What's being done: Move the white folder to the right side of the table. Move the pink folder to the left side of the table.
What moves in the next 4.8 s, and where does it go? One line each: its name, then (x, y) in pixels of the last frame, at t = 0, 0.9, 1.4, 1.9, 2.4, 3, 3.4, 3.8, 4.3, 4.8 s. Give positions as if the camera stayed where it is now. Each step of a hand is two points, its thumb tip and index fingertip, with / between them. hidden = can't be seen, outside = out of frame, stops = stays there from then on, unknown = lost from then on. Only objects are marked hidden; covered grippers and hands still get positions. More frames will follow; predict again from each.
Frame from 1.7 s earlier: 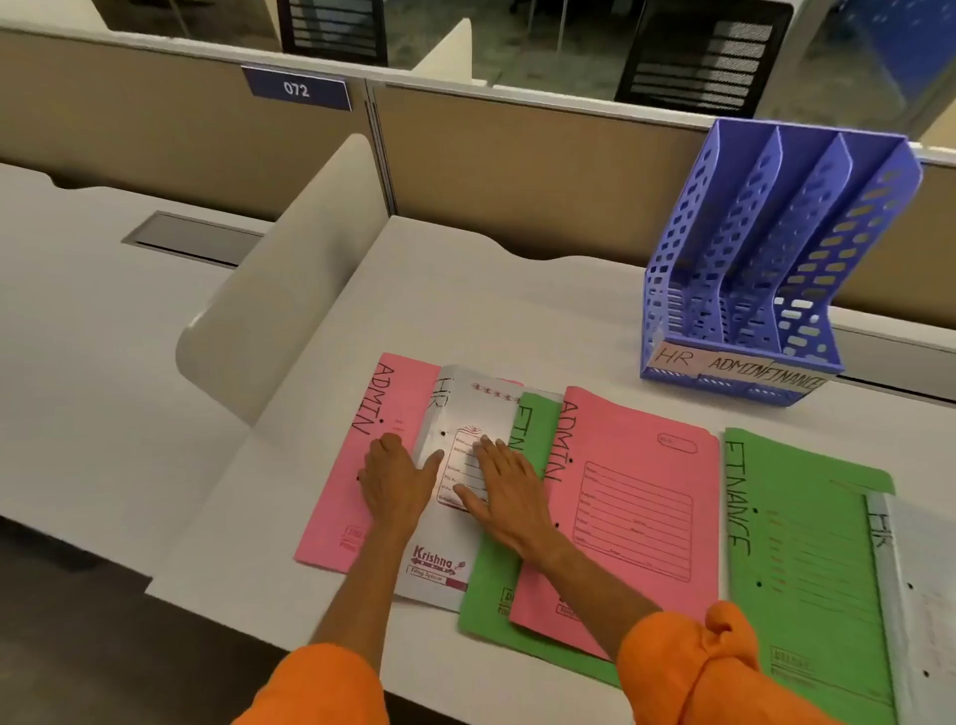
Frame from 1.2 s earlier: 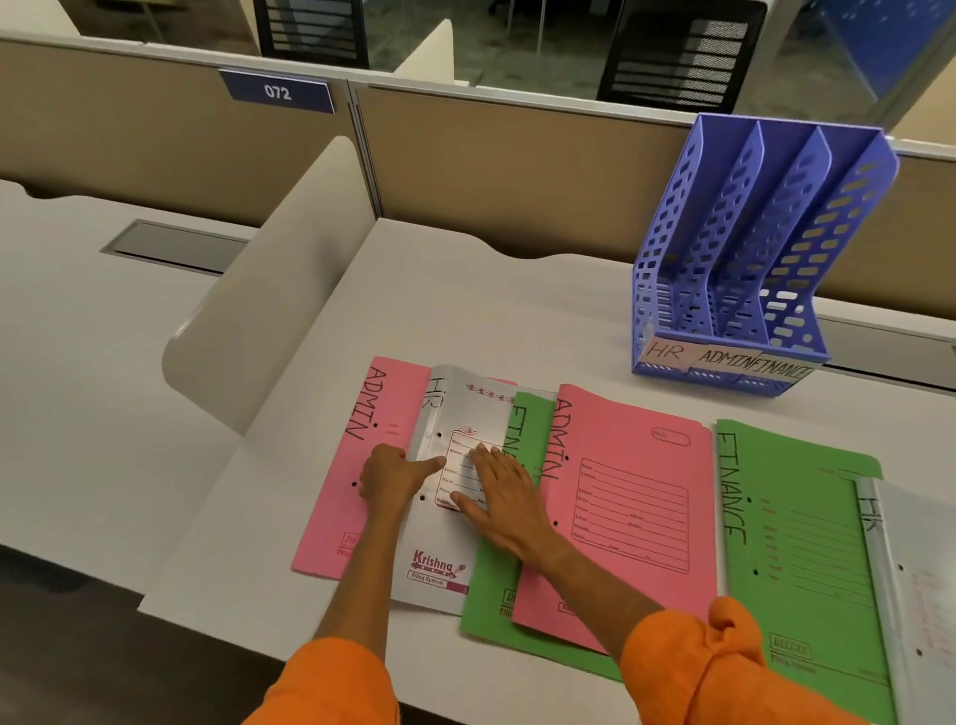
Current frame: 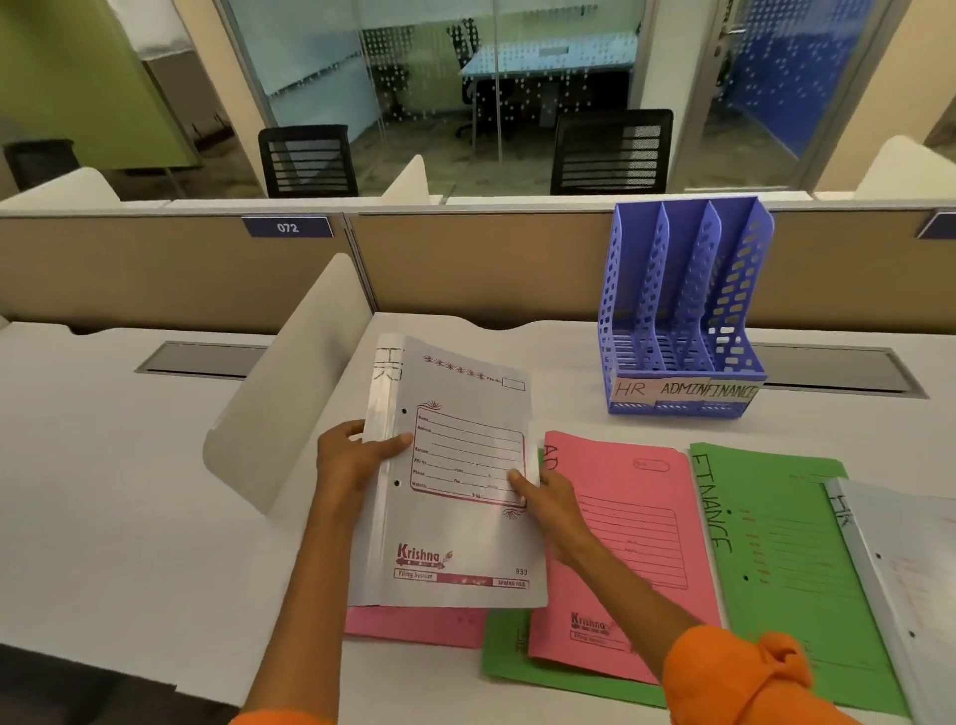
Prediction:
white HR folder with red print: (456, 475) (933, 582) outside outside outside outside stops
left hand: (419, 439)/(391, 428) (873, 556)/(843, 533) outside/(938, 591) outside/(884, 586) outside/(921, 592) (832, 570)/(789, 532) (731, 565)/(692, 530) (604, 540)/(571, 514) (569, 548)/(547, 538) (598, 523)/(566, 502)
right hand: (516, 474)/(514, 472) outside outside outside outside (908, 562)/(927, 528) (782, 562)/(791, 516) (651, 550)/(661, 504) (607, 550)/(624, 509) (647, 511)/(676, 484)

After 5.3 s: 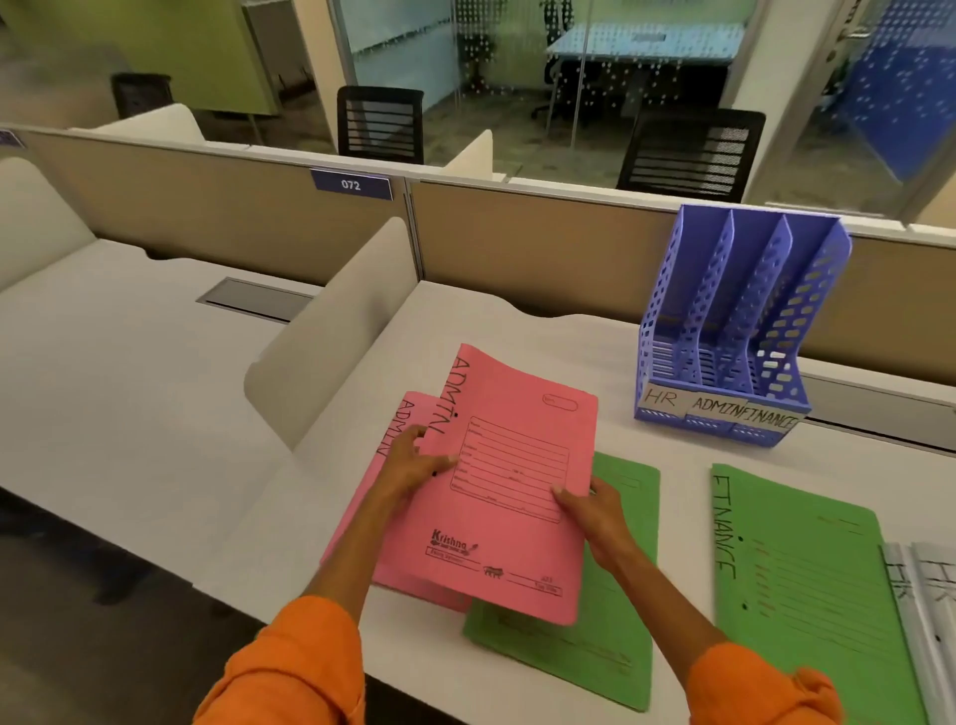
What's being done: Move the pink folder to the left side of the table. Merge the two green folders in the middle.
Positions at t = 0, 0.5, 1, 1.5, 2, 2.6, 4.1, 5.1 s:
pink ADMIN folder with black print: (500, 481) (411, 487) (424, 488) (437, 495) stops
green FINANCE folder: (605, 598) (605, 598) (605, 598) (605, 598) (605, 598) (599, 554) (554, 518) (774, 595)
green FINANCE folder: (807, 590) (807, 590) (807, 590) (807, 590) (807, 590) (807, 590) (770, 592) (686, 512)
left hand: (458, 464)/(435, 437) (365, 472)/(349, 452) (382, 477)/(367, 457) (398, 480)/(380, 460) (462, 504)/(448, 481) (556, 560)/(543, 541) (503, 516)/(491, 478) (719, 572)/(699, 545)
right hand: (551, 491)/(558, 478) (452, 507)/(475, 484) (495, 510)/(496, 489) (509, 528)/(515, 502) (527, 530)/(543, 493) (609, 557)/(639, 533) (654, 555)/(703, 551) (842, 616)/(863, 609)

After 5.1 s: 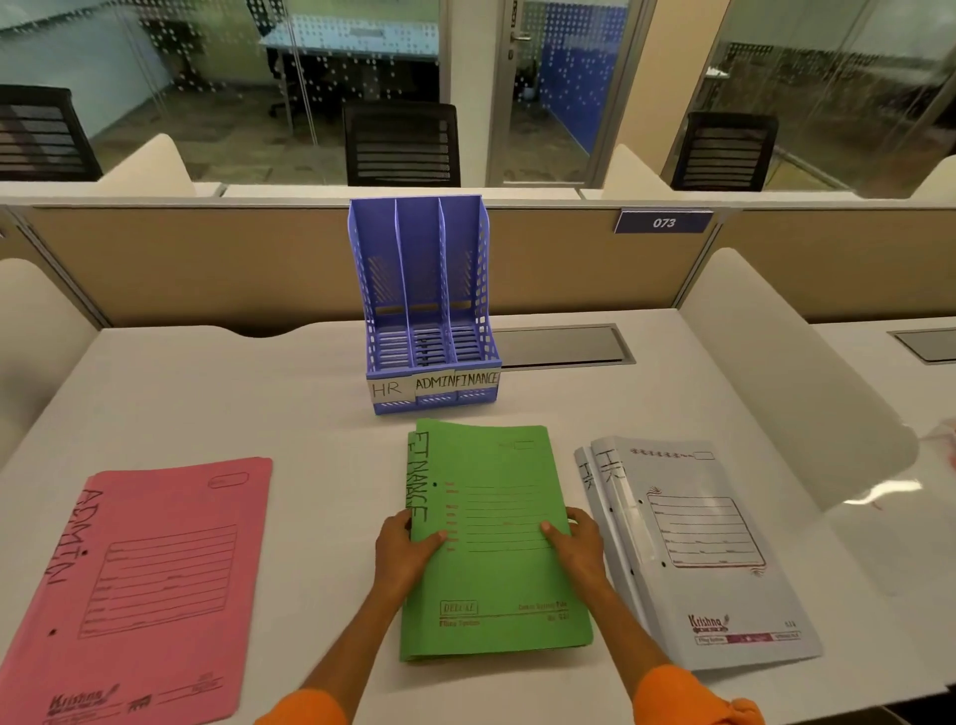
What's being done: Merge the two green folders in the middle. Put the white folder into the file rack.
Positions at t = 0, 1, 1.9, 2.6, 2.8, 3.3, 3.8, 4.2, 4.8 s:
white HR folder with red print: (699, 543) (699, 543) (694, 544) (704, 536) (689, 494) (545, 402) (402, 340) (340, 277) (333, 238)
left hand: (447, 536)/(431, 518) (532, 512)/(503, 477) (655, 537)/(628, 516) (692, 521)/(653, 492) (673, 487)/(637, 456) (524, 403)/(491, 373) (371, 331)/(337, 323) (330, 286)/(295, 274) (353, 265)/(317, 258)
right hand: (543, 527)/(560, 512) (605, 508)/(625, 491) (730, 562)/(760, 551) (739, 540)/(759, 535) (729, 497)/(744, 496) (586, 384)/(599, 385) (447, 312)/(460, 310) (418, 330)/(438, 304) (419, 383)/(429, 349)

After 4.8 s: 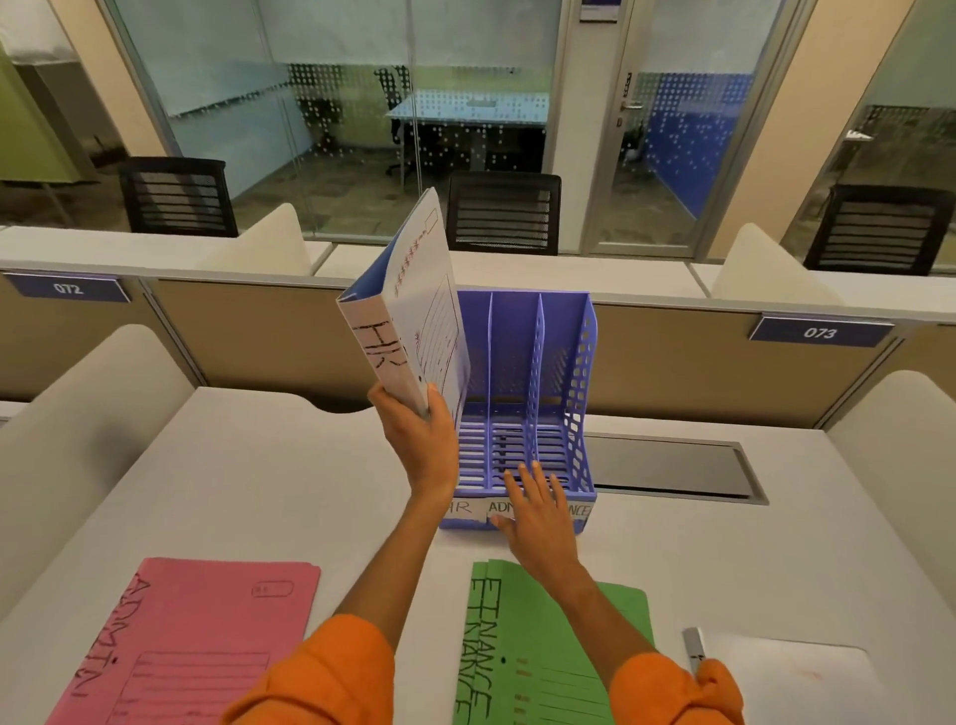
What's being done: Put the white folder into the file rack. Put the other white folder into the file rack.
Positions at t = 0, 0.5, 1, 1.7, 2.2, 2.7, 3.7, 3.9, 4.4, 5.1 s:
white HR folder with red print: (418, 344) (434, 374) (437, 390) stops
plain white HR folder: (792, 683) (792, 683) (792, 683) (792, 683) (792, 683) outside (677, 519) (607, 476) (524, 415) (497, 338)
left hand: (435, 384)/(397, 373) (453, 416)/(421, 405) (469, 451)/(423, 440) (527, 566)/(468, 537) outside/(690, 690) outside (751, 663)/(692, 595) (661, 617)/(618, 570) (521, 573)/(491, 550) (456, 531)/(426, 469)
right hand: (493, 512)/(509, 469) (492, 515)/(508, 471) (489, 516)/(509, 469) (580, 593)/(615, 537) outside outside (695, 716)/(711, 650) (598, 649)/(622, 620) (521, 550)/(535, 539) (481, 406)/(501, 390)

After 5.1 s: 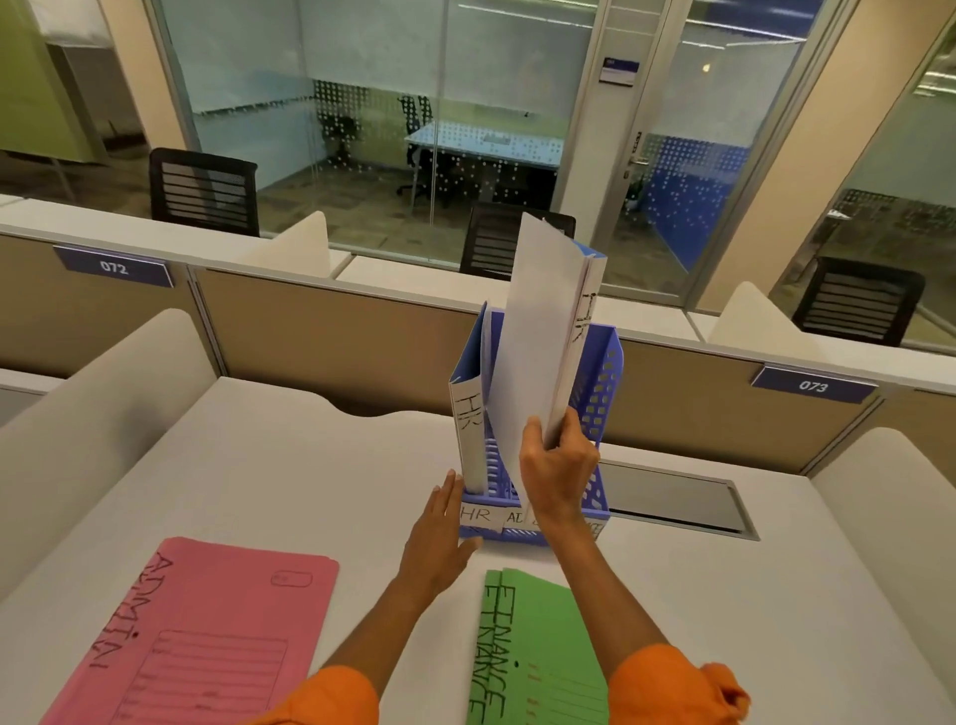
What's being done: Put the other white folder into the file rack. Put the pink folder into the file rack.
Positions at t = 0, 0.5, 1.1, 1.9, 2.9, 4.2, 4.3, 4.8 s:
plain white HR folder: (541, 359) (523, 339) (500, 396) (492, 420) stops
pink ADMIN folder with black print: (209, 658) (209, 658) (209, 658) (209, 658) (209, 658) (218, 701) (222, 701) (328, 693)
left hand: (481, 535)/(456, 474) (484, 541)/(459, 480) (483, 545)/(457, 484) (477, 553)/(455, 489) (455, 678)/(438, 602) (94, 701)/(34, 676) (105, 702)/(49, 672) (227, 699)/(185, 661)
right hand: (532, 417)/(552, 403) (502, 409)/(516, 408) (487, 464)/(506, 449) (488, 526)/(520, 477) (484, 670)/(520, 607) outside/(235, 648) (210, 722)/(242, 645) (324, 702)/(353, 632)

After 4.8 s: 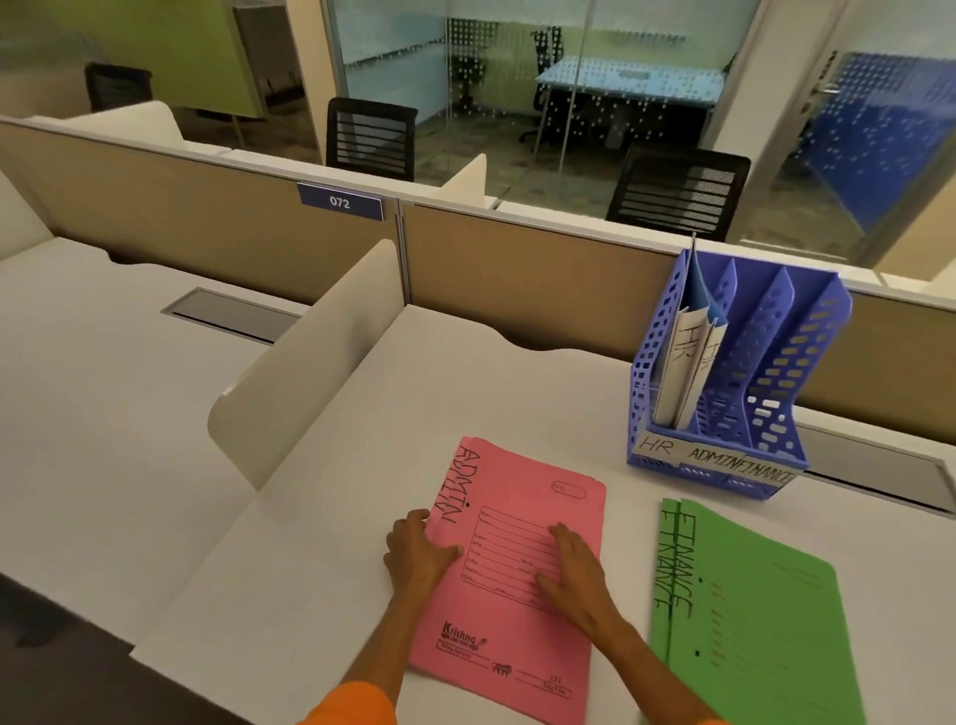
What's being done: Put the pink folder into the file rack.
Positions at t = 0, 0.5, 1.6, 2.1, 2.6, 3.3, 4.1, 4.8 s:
pink ADMIN folder with black print: (515, 571) (544, 582) (690, 481) (802, 449) (838, 412) (822, 329) (766, 298) (706, 359)
left hand: (464, 549)/(426, 516) (514, 565)/(481, 536) (751, 517)/(741, 502) outside/(945, 535) outside (683, 479)/(652, 429) (682, 467)/(655, 414) (680, 469)/(644, 415)
right hand: (536, 570)/(553, 523) (580, 602)/(596, 552) (744, 616)/(778, 520) (824, 567)/(863, 524) (883, 531)/(894, 532) (864, 406)/(847, 422) (767, 351)/(773, 362) (696, 400)/(702, 399)

